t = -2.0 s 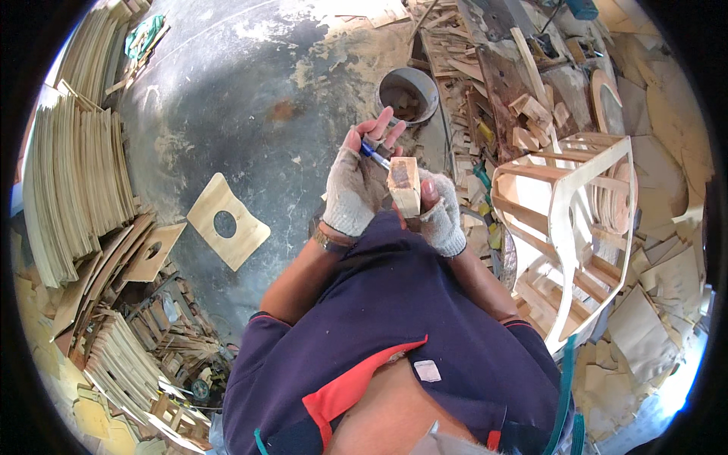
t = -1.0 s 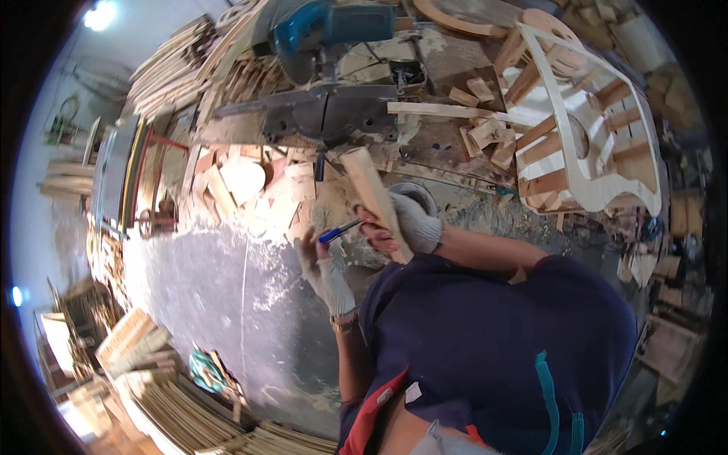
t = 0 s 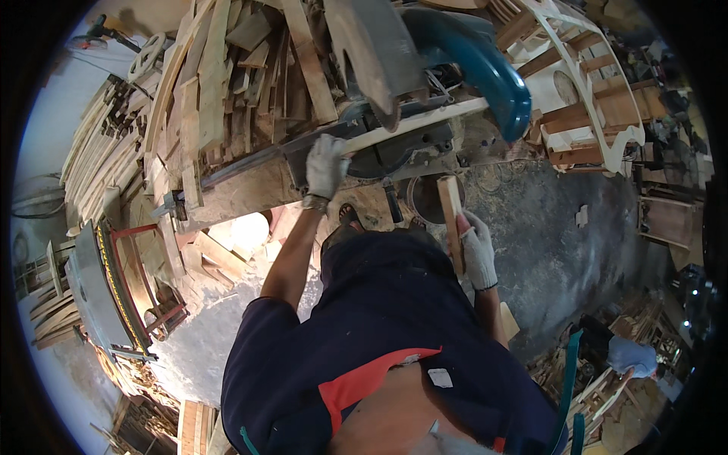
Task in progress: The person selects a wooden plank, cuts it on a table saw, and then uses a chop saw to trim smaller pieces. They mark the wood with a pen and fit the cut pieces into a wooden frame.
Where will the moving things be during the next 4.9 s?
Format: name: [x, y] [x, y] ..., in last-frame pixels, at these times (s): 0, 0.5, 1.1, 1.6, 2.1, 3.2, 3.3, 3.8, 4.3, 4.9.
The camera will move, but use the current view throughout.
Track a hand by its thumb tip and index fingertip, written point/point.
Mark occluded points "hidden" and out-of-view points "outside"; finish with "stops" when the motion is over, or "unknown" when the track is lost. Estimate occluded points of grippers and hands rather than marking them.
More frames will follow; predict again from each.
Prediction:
blue pen: [474, 196] [403, 187] hidden hidden hidden hidden hidden hidden hidden hidden
short wooden block: [453, 223] [378, 209] [333, 137] [336, 132] [337, 131] [343, 147] [344, 143] [329, 136] stops
long pale wooden plank: [412, 124] [405, 122] [409, 116] [413, 116] [414, 117] [403, 127] [403, 125] [382, 121] [403, 115] [408, 114]
left hand: [351, 156]/[344, 146] [359, 193]/[359, 181] [304, 150]/[301, 148] [308, 143]/[307, 150] [310, 143]/[307, 149] [319, 163]/[307, 161] [320, 161]/[306, 163] [298, 151]/[299, 153] [294, 152]/[296, 157] [297, 148]/[300, 154]
right hand: [461, 211]/[450, 217] [398, 220]/[403, 203] [665, 180]/[668, 169] [659, 178]/[660, 174] [656, 157]/[655, 154] [479, 101]/[470, 104] [479, 101]/[470, 103] [462, 98]/[456, 100] [459, 104]/[454, 105] [366, 125]/[367, 131]

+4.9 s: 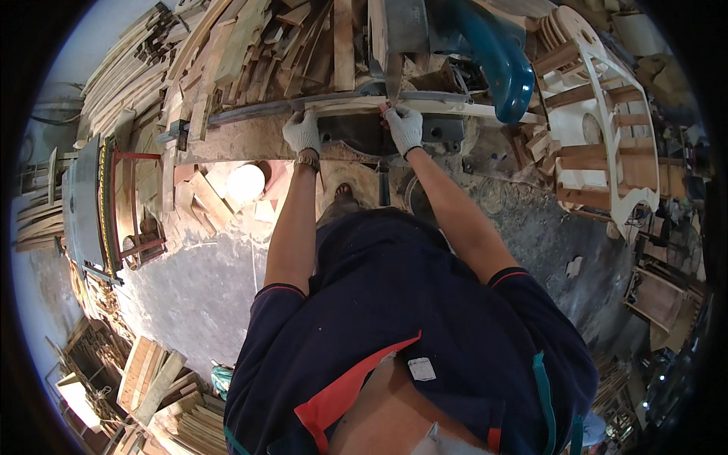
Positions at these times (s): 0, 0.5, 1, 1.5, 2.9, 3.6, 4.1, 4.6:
short wooden block: [345, 104] [343, 103] [347, 102] [338, 102] [352, 102] [353, 99] [356, 102] [360, 103]
long pale wooden plank: [427, 107] [426, 104] [429, 104] [420, 100] [397, 100] [396, 98] [397, 101] [446, 97]
teal chop saw: [455, 36] [455, 36] [455, 36] [455, 36] [439, 99] [435, 103] [436, 111] [472, 49]
left hand: [310, 109]/[311, 116] [306, 109]/[310, 112] [311, 109]/[312, 112] [302, 108]/[300, 112] [315, 108]/[313, 109] [318, 106]/[313, 105] [321, 107]/[313, 105] [332, 116]/[316, 98]
right hand: [382, 105]/[383, 112] [466, 104]/[459, 105] [487, 104]/[483, 108] [547, 60]/[541, 48] [442, 164]/[460, 152] [441, 169]/[457, 159] [434, 175]/[447, 167] [477, 32]/[476, 34]

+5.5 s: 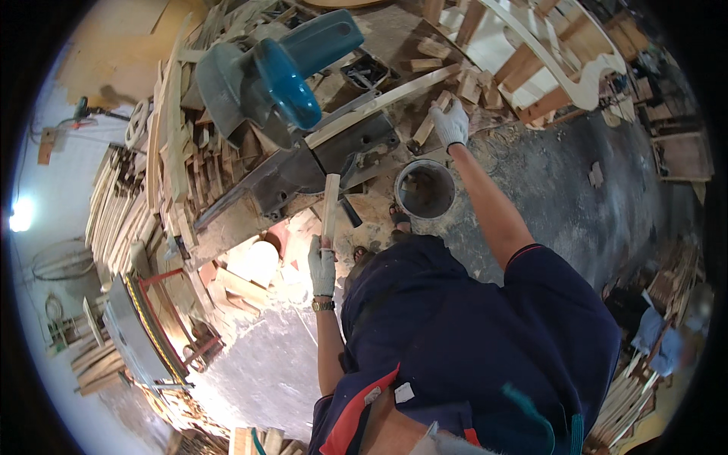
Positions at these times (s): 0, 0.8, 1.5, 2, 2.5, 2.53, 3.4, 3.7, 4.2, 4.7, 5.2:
short wooden block: [330, 208] [300, 206] [282, 164] [283, 163] [282, 163] [282, 164] [288, 157] stops
long pale wooden plank: [381, 102] [334, 133] [330, 134] [329, 134] [323, 136] [324, 137] [314, 145] [320, 139] [290, 165] [285, 168] [283, 171]
teal chop saw: [273, 80] [273, 80] [273, 80] [273, 80] [273, 80] [273, 80] [273, 80] [270, 81] [330, 118] stops
left hand: [327, 238]/[329, 246] [273, 229]/[275, 230] [255, 182]/[256, 186] [254, 180]/[260, 184] [253, 180]/[259, 184] [253, 180]/[258, 184] [261, 175]/[265, 180] [265, 171]/[266, 175] stops
right hand: [427, 105]/[438, 111] [351, 119]/[352, 120] [346, 123]/[344, 128] [336, 133]/[333, 139] [318, 152]/[315, 145] [317, 155]/[314, 146] [371, 109]/[367, 111] [262, 68]/[268, 42] [367, 160]/[379, 136] [368, 166]/[381, 138] [370, 167]/[385, 136]

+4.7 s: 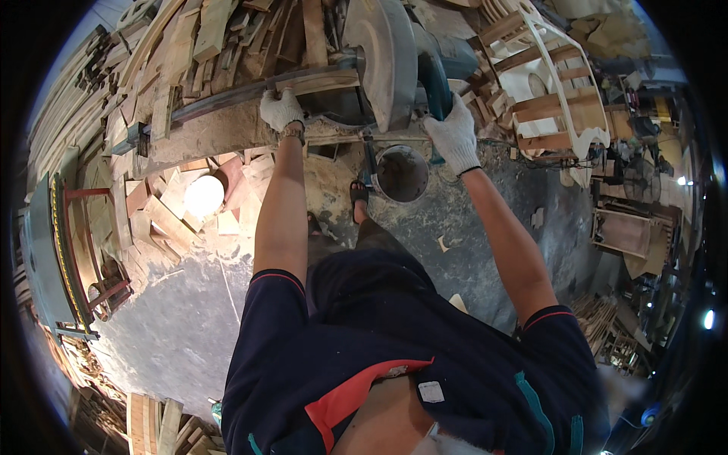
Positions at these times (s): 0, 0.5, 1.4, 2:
long pale wooden plank: [350, 80] [351, 80] [354, 76] [449, 85]
teal chop saw: [409, 63] [412, 65] [409, 74] [446, 5]
left hand: [287, 86]/[281, 91] [291, 84]/[284, 92] [293, 86]/[282, 91] [301, 111]/[290, 90]
right hand: [428, 118]/[443, 102] [429, 120]/[445, 103] [416, 134]/[430, 120] outside

